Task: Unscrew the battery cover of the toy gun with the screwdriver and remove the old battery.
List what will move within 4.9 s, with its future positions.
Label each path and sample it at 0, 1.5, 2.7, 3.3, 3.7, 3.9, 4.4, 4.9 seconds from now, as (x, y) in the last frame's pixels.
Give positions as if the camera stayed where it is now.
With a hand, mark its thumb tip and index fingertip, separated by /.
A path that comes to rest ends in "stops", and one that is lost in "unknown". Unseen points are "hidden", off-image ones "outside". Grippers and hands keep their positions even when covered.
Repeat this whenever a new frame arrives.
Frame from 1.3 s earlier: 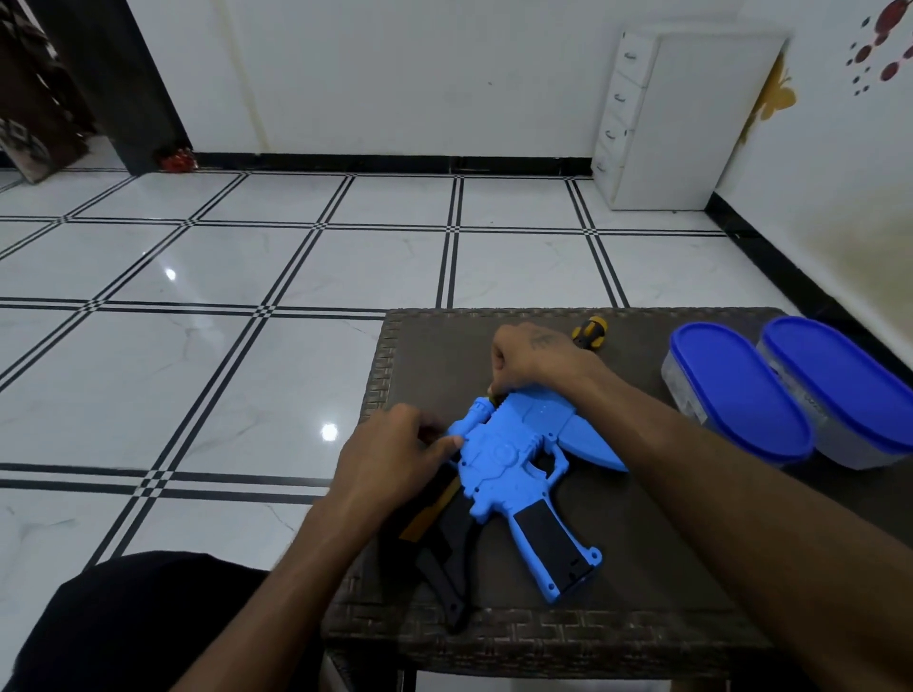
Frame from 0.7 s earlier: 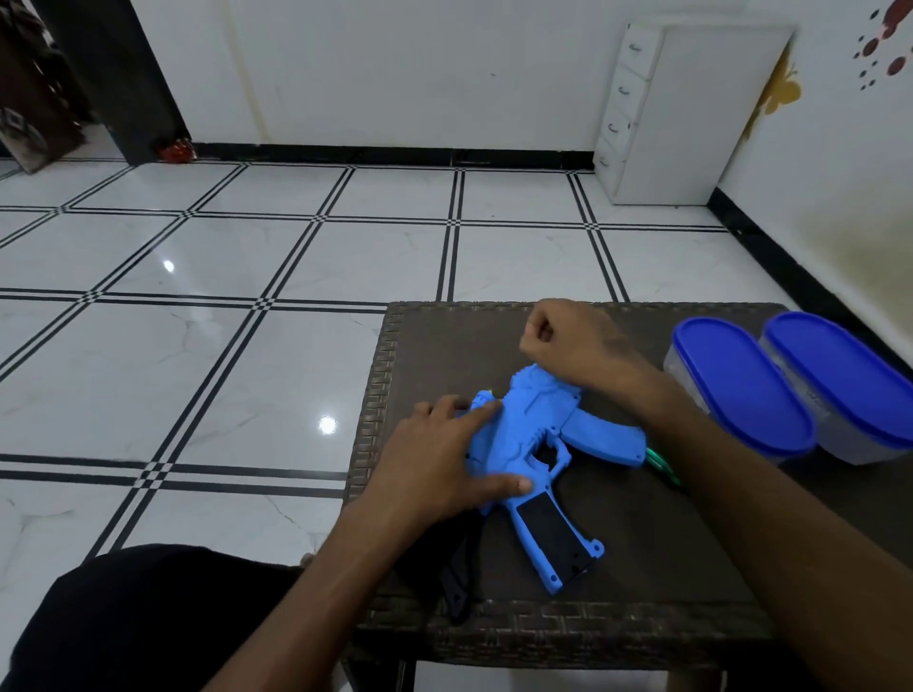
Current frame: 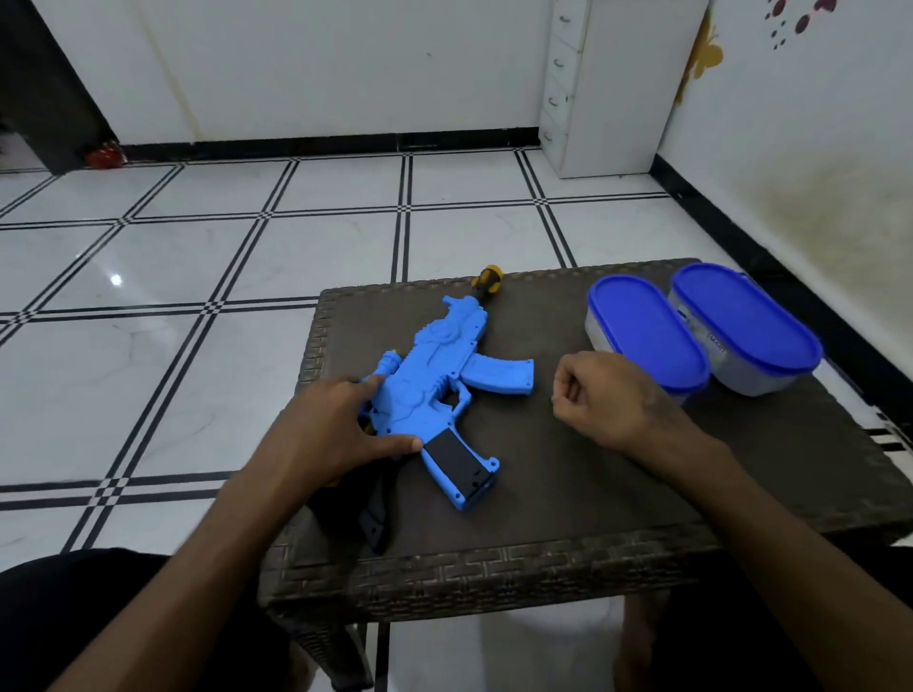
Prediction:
blue toy gun: (425, 378) (413, 351) stops
black battery cover: (458, 462) hidden (476, 462) (538, 443) (540, 458) stops
green-handled screwdriver: (597, 425) (597, 425) (597, 425) (594, 422) (592, 420) (570, 404) (509, 366) (512, 394)
left hand: (421, 441)/(384, 366) (427, 391)/(390, 349) (426, 395)/(388, 368) (426, 390)/(389, 358) (428, 394)/(391, 363) (441, 401)/(390, 368) (447, 415)/(390, 365) (448, 417)/(387, 359)
right hand: (554, 398)/(559, 399) (428, 413)/(465, 416) (438, 424)/(464, 421) (544, 452)/(530, 427) (563, 418)/(558, 408) (560, 404)/(560, 376) (500, 351)/(497, 325) (505, 380)/(503, 361)

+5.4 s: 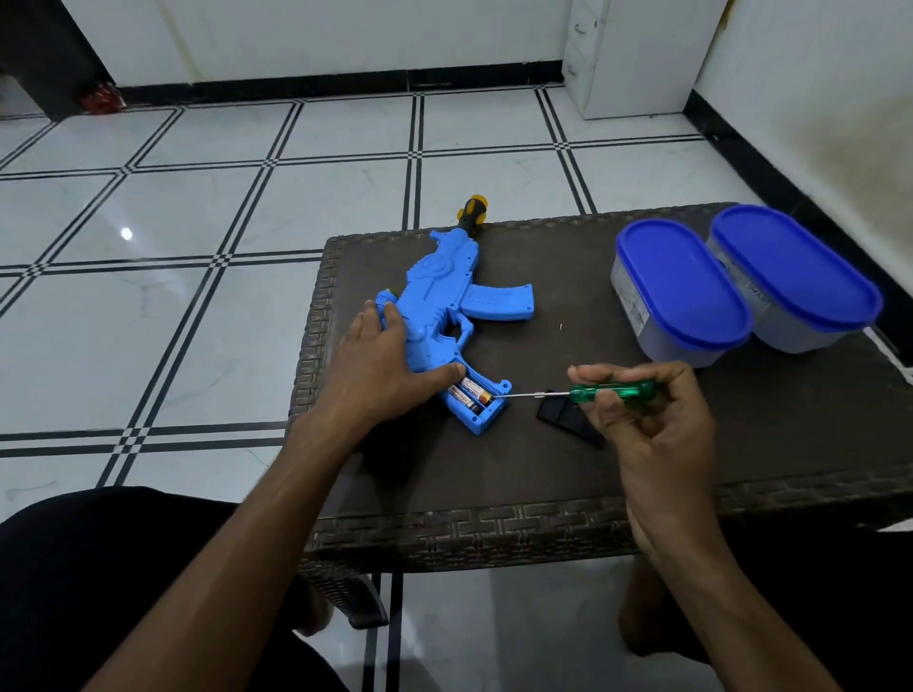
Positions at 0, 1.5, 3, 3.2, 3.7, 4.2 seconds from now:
green-handled screwdriver: (582, 394) (494, 372) (510, 391) (576, 352) (604, 356) (528, 323)
AA battery: (478, 390) (469, 385) (480, 384) (530, 337) (577, 340) hidden
left hand: (461, 369)/(393, 297) (446, 405)/(417, 302) (447, 402)/(417, 303) (448, 405)/(418, 304) (457, 396)/(417, 303) (450, 374)/(418, 301)
right hand: (597, 391)/(617, 378) (470, 393)/(454, 373) (482, 396)/(474, 371) (542, 352)/(541, 339) (579, 353)/(588, 338) (516, 297)/(502, 279)

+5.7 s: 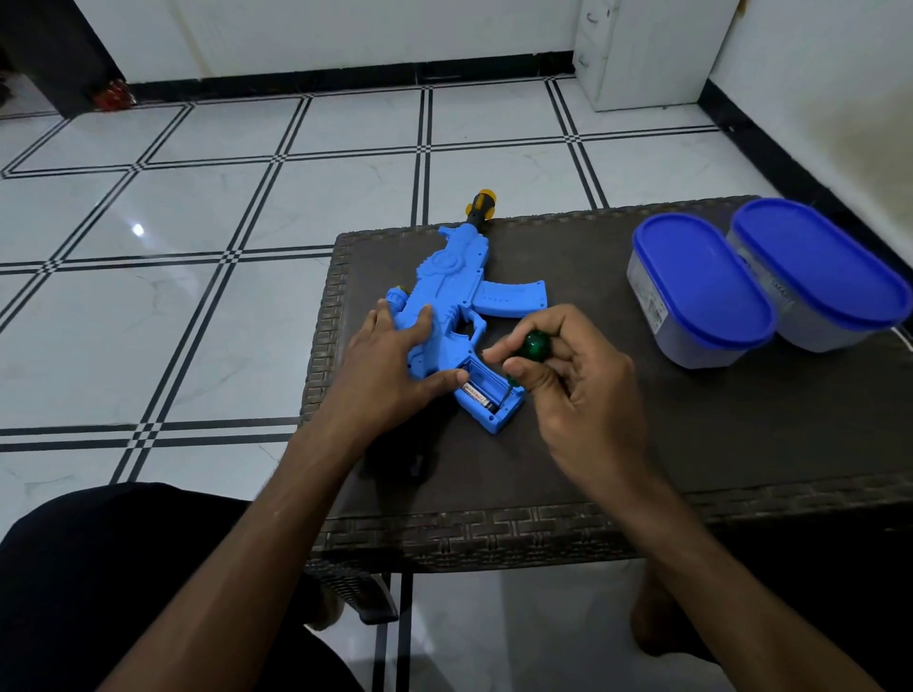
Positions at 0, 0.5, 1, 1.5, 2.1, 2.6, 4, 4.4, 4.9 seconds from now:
blue toy gun: (438, 300) (437, 300) (437, 300) (437, 299) (436, 301) (433, 302) (445, 282) (438, 307) (435, 304)
green-handled screwdriver: (528, 360) (526, 362) (532, 359) (551, 368) (511, 369) (504, 362) (635, 335) (543, 326) (503, 321)
AA battery: (481, 397) (481, 397) (481, 397) (481, 397) (481, 397) (465, 388) hidden hidden (608, 364)
left hand: (466, 373)/(429, 300) (467, 377)/(427, 301) (466, 378)/(428, 303) (465, 377)/(428, 302) (452, 394)/(429, 300) (453, 392)/(430, 300) (455, 375)/(412, 270) (452, 388)/(407, 304) (474, 386)/(412, 311)
right hand: (510, 355)/(511, 347) (508, 356)/(508, 349) (516, 347)/(519, 340) (550, 340)/(560, 337) (484, 419)/(481, 381) (476, 387)/(468, 373) (603, 328)/(600, 327) (550, 270)/(555, 282) (502, 279)/(513, 288)

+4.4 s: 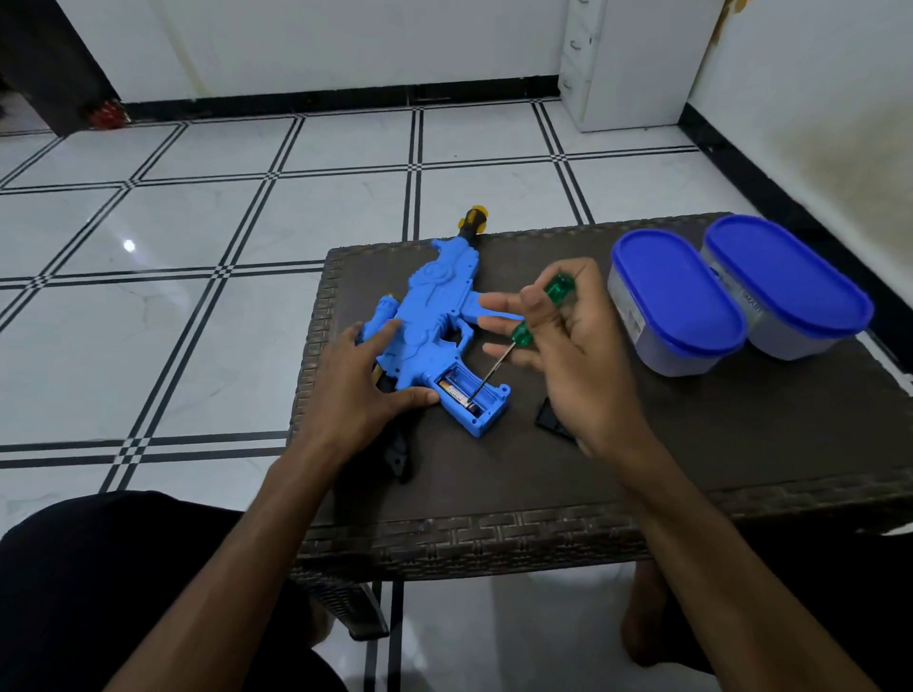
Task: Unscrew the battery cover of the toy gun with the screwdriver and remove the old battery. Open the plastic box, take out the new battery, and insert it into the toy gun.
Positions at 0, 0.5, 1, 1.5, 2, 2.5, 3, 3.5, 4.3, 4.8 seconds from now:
green-handled screwdriver: (524, 335) (462, 326) (452, 305) (497, 302) (550, 285) (529, 343) (571, 371) (604, 325) (622, 362) (770, 384)
AA battery: (458, 395) (458, 395) (458, 395) (458, 395) (456, 370) (486, 335) (541, 371) (537, 386) stops
left hand: (439, 397)/(396, 316) (460, 394)/(401, 322) (460, 396)/(422, 321) (455, 399)/(451, 361) (465, 366)/(463, 357) (490, 327)/(493, 329) (453, 366)/(442, 336) (459, 385)/(447, 340) (472, 378)/(467, 344) (517, 350)/(519, 325)
right hand: (529, 282)/(533, 293) (485, 291)/(496, 300) (469, 260)/(471, 272) (527, 246)/(523, 259) (551, 254)/(548, 271) (486, 358)/(507, 356) (542, 376)/(556, 350) (608, 336)/(603, 299) (620, 365)/(618, 351) (640, 331)/(662, 278)

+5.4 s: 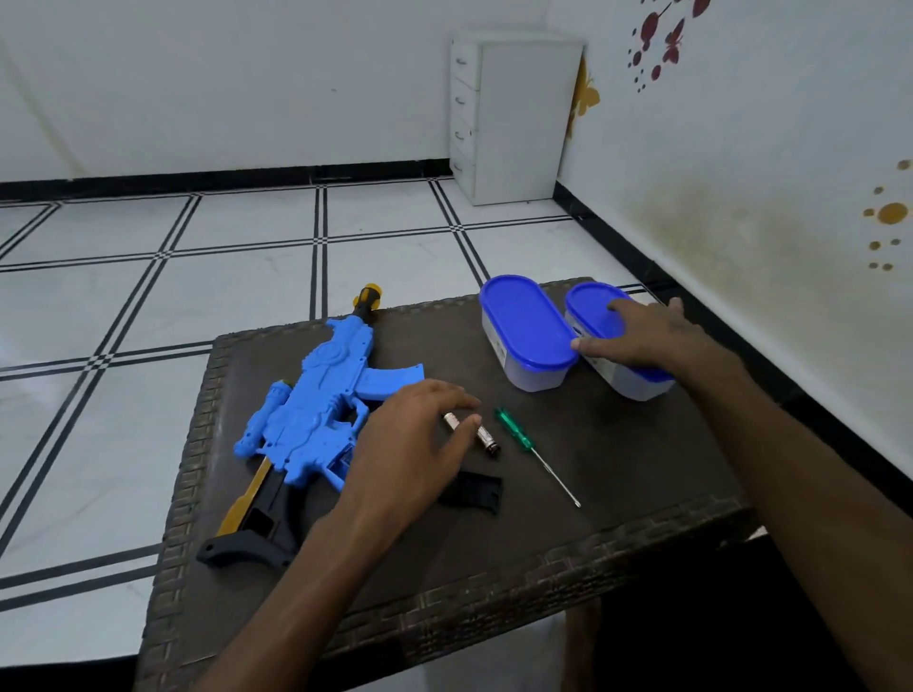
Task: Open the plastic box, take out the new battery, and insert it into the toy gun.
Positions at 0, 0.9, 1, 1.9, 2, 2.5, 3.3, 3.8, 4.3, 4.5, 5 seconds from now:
AA battery: (485, 438) (485, 438) (485, 438) (485, 438) (485, 438) (485, 438) (485, 438) (485, 438) (485, 438) (486, 438) (472, 402)
clear plastic box: (622, 372) (658, 427) (646, 455) (636, 444) (640, 445) (658, 451) (698, 412) (641, 425) (627, 430) stops
blue oval lid: (606, 317) (664, 390) (666, 408) (638, 388) (642, 386) (658, 346) (625, 440) (617, 461) stops
left hand: (476, 414)/(482, 399) (605, 435)/(605, 402) (618, 434)/(593, 379) (680, 450)/(588, 384) (691, 452)/(587, 368) (683, 379)/(644, 410) (597, 430)/(603, 438) (559, 418)/(563, 425) (393, 411)/(402, 396) (370, 440)/(371, 422) (366, 459)/(360, 431)
right hand: (572, 349)/(612, 310) (716, 393)/(723, 372) (705, 380)/(683, 355) (620, 360)/(658, 340) (625, 360)/(664, 339) (692, 340)/(662, 367) (747, 378)/(753, 405) (672, 382)/(663, 401) (540, 376)/(527, 371) (475, 413)/(471, 395) (463, 416)/(454, 403)

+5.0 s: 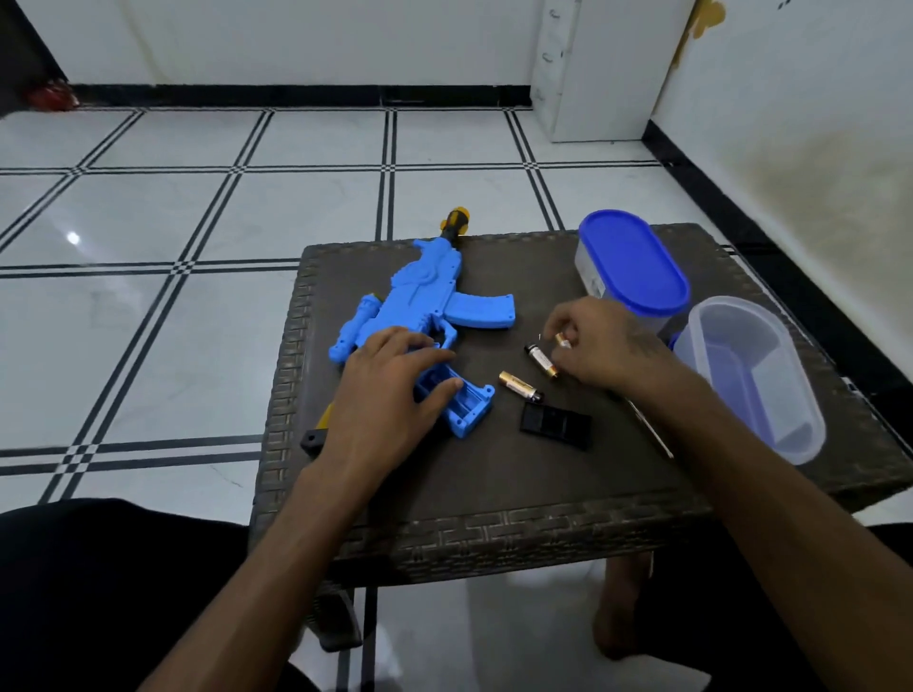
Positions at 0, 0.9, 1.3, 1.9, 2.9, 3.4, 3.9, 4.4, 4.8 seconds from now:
AA battery: (542, 361) (506, 377) (541, 344) hidden hidden hidden hidden hidden hidden
clear plastic box: (747, 377) (747, 377) (747, 377) (747, 377) (727, 394) (750, 407) (790, 405) (783, 442) (779, 447)
blue oval lid: (730, 391) (730, 391) (730, 391) (730, 391) (785, 431) (844, 408) (873, 364) (834, 384) (831, 391)
left hand: (456, 381)/(450, 353) (452, 380)/(450, 349) (450, 380)/(450, 350) (562, 380)/(563, 368) (674, 376)/(666, 401) (701, 394)/(681, 426) (734, 379)/(741, 378) (739, 343)/(731, 369) (745, 351)/(708, 332)
right hand: (553, 353)/(544, 339) (511, 388)/(506, 373) (548, 362)/(542, 344) (702, 372)/(726, 359) (731, 402)/(771, 401) (790, 382)/(798, 363) (777, 373)/(815, 361) (760, 362)/(779, 326) (788, 395)/(780, 345)

